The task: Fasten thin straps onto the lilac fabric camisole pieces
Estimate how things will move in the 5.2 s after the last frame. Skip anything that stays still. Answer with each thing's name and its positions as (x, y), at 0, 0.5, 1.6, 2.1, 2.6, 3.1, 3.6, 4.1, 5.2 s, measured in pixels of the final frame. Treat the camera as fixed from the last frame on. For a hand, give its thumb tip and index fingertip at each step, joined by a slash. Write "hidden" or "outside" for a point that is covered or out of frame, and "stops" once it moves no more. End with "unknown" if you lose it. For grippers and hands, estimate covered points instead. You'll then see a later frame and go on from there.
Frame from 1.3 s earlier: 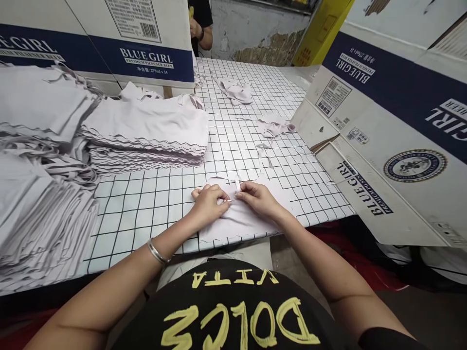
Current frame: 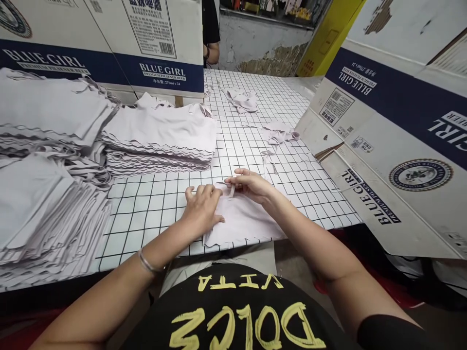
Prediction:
thin lilac strap: (231, 190) (221, 179) (234, 179) stops
thin lilac strap: (267, 161) (267, 161) (279, 158) (282, 151) (303, 206) (303, 199) (305, 189) (297, 187) (285, 190)
left hand: (225, 217)/(226, 203) (220, 256)/(237, 238) unknown
right hand: (231, 180)/(237, 172) (211, 163)/(214, 162) (279, 162)/(284, 163) (283, 142)/(284, 142) (299, 199)/(303, 197) (284, 224)/(277, 223) (296, 192)/(293, 190) (283, 194)/(288, 187) (270, 201)/(276, 197)

